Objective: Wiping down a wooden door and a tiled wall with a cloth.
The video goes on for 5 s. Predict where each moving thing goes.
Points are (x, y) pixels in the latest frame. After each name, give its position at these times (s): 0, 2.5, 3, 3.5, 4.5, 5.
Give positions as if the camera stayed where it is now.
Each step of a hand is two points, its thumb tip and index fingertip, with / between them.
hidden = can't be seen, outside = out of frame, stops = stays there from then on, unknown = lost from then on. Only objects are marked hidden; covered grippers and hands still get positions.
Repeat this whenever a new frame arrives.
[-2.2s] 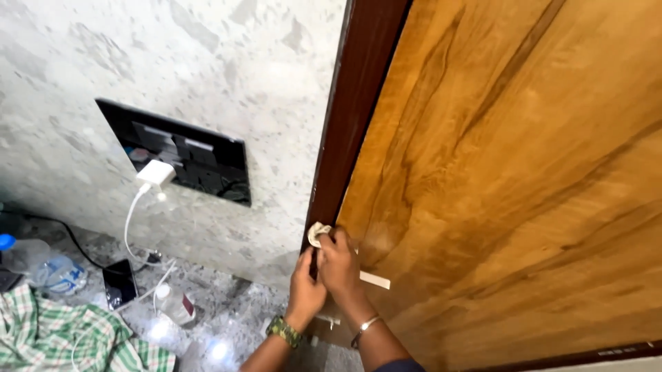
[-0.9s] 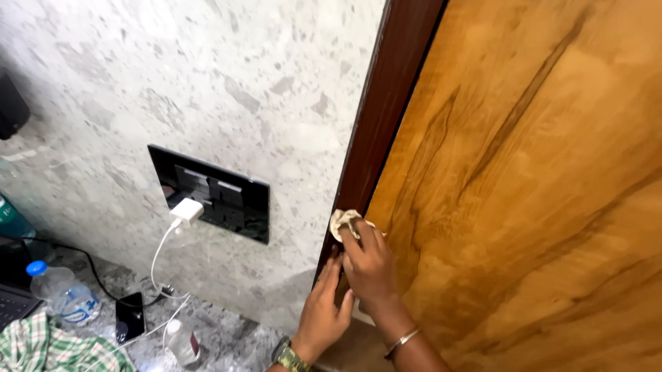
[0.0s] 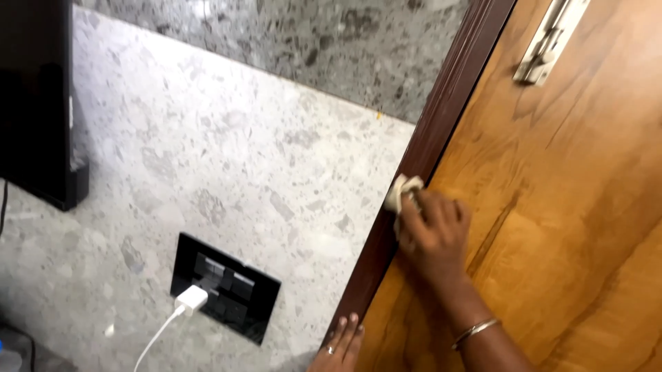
small off-white cloth: (402, 192) (405, 171) (394, 176) (383, 180) (379, 112) (391, 47)
right hand: (404, 206)/(403, 195) (402, 189)/(406, 171) unknown

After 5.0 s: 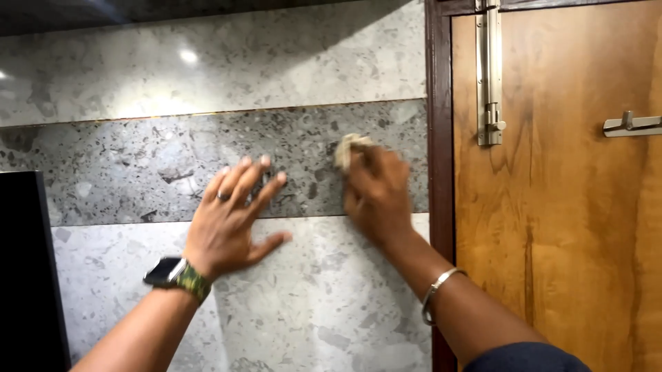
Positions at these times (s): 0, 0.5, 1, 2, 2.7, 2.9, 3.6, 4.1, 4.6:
small off-white cloth: (351, 151) (331, 98) (335, 58) (365, 60) (223, 66) (299, 40) (290, 104) (311, 121) (321, 141)
left hand: (289, 230)/(283, 171) (270, 182)/(253, 125) (267, 178)/(247, 122) (266, 179)/(248, 127) (243, 161)/(215, 118) (243, 164)/(214, 120) (248, 164)/(222, 122) stops
right hand: (343, 174)/(341, 170) (334, 115)/(335, 85) (353, 82)/(338, 41) (371, 83)/(356, 68) (238, 77)/(218, 73) (306, 62)/(288, 45) (308, 109)/(284, 105) (328, 132)/(308, 127) (336, 156)/(319, 146)

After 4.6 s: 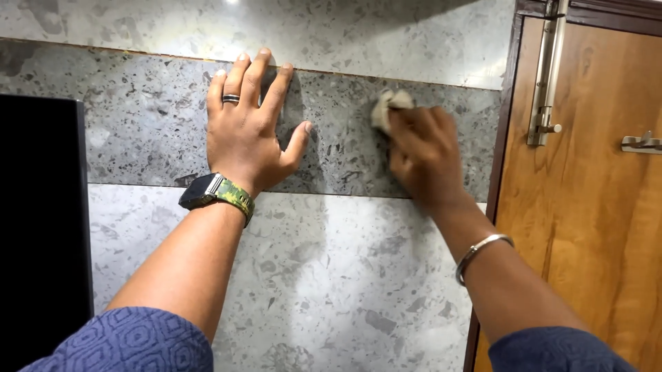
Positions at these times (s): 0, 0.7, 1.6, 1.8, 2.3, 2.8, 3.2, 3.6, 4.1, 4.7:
small off-white cloth: (389, 109) (380, 154) (358, 245) (394, 238) (443, 242) (455, 220) (462, 218) (463, 222) (457, 246) (480, 92)
left hand: (306, 122)/(287, 64) (305, 122)/(285, 64) (301, 127)/(280, 68) (303, 127)/(282, 68) (304, 128)/(284, 70) (307, 130)/(288, 72) (309, 128)/(288, 72) (309, 131)/(291, 75) (310, 133)/(292, 78) (309, 129)/(290, 73)
right hand: (400, 127)/(388, 113) (383, 171)/(378, 163) (353, 258)/(355, 250) (396, 257)/(391, 246) (442, 260)/(441, 245) (453, 235)/(450, 216) (460, 232)/(457, 211) (461, 236)/(454, 221) (459, 252)/(453, 240) (488, 101)/(474, 90)

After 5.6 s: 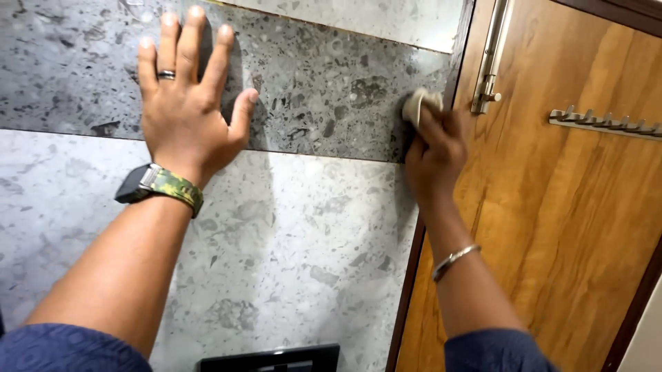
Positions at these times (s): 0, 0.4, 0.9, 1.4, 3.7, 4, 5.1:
small off-white cloth: (420, 105) (395, 203) (380, 271) (374, 280) outside outside hidden
left hand: (253, 85)/(226, 24) (261, 110)/(234, 49) (260, 114)/(234, 52) (253, 108)/(232, 53) (238, 105)/(230, 59) (237, 103)/(229, 47) (255, 110)/(234, 48)
right hand: (419, 117)/(414, 101) (398, 219)/(390, 205) (387, 293)/(385, 272) (376, 300)/(371, 286) outside outside unknown

